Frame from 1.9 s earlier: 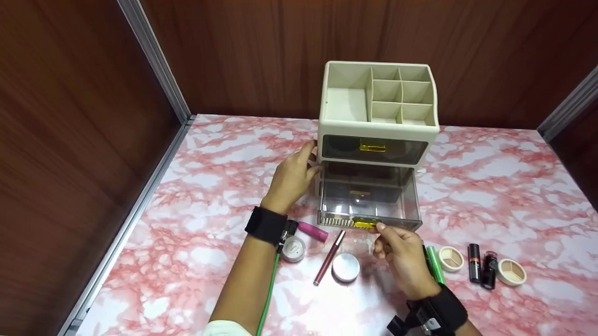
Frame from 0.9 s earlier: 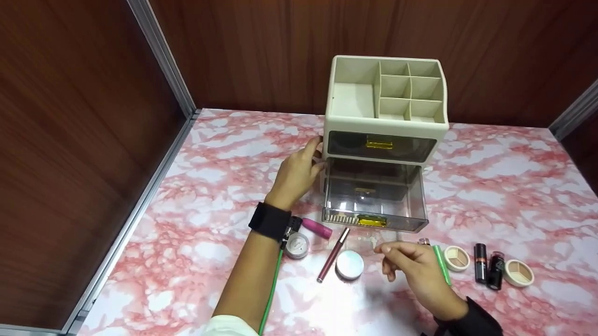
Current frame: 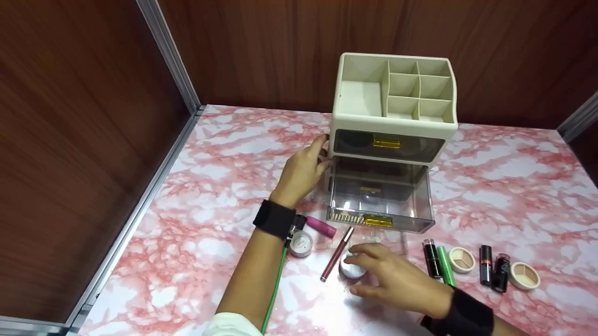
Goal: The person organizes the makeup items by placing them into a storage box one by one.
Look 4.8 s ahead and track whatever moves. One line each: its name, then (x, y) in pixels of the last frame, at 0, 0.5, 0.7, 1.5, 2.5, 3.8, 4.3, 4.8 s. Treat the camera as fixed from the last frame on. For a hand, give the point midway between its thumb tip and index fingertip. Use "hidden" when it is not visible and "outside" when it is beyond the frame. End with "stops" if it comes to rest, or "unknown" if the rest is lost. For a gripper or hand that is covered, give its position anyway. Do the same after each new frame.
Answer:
round jar with silver lid: (352, 266) (352, 266) (352, 266) (366, 280) (365, 242) (347, 190) (344, 193) (344, 196)
right hand: (353, 273) (347, 269) (347, 267) (366, 281) (360, 241) (344, 186) (341, 189) (341, 194)

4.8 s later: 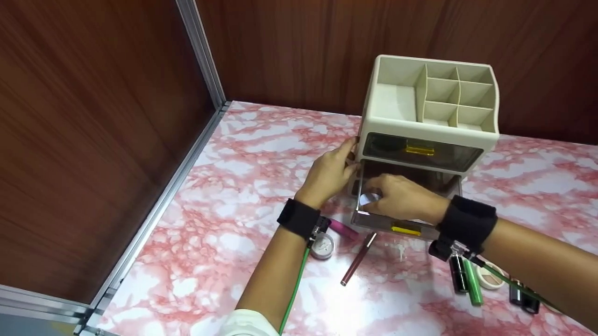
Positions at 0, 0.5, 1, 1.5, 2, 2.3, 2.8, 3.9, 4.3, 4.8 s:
right hand: (368, 199) (366, 200) (369, 200) (369, 199) (388, 202) (401, 213) (434, 226) (485, 241) (491, 253) (486, 270)

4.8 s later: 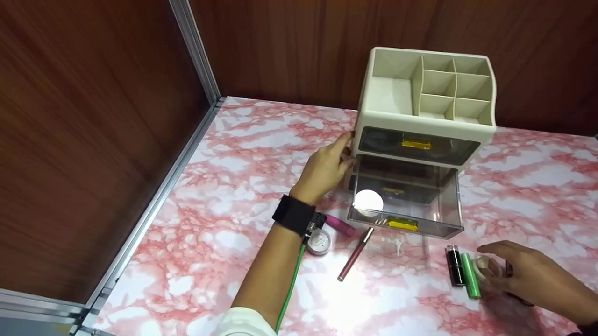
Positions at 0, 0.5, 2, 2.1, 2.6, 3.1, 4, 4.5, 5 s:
round cream concealer palette: (488, 268) (489, 268) (505, 244) (508, 241) (505, 228) (487, 202) (427, 195) (413, 197) (404, 198)
right hand: (483, 263) (479, 266) (500, 240) (503, 236) (500, 222) (481, 197) (424, 194) (410, 197) (401, 198)

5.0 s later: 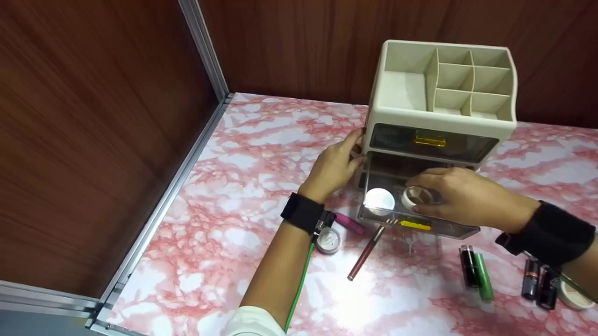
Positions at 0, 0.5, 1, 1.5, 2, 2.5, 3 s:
round cream concealer palette: (418, 198) (413, 203) (411, 204) stops
right hand: (414, 197) (411, 198) (410, 201) (410, 201) (409, 203) (412, 200) (430, 197)

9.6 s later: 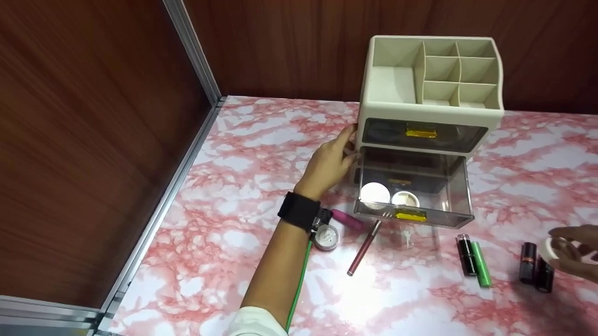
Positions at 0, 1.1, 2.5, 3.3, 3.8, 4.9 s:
round cream concealer palette: (559, 252) (515, 214) (447, 187) (441, 193) (440, 198) (438, 201)
right hand: (552, 241) (504, 211) (440, 186) (435, 197) stops

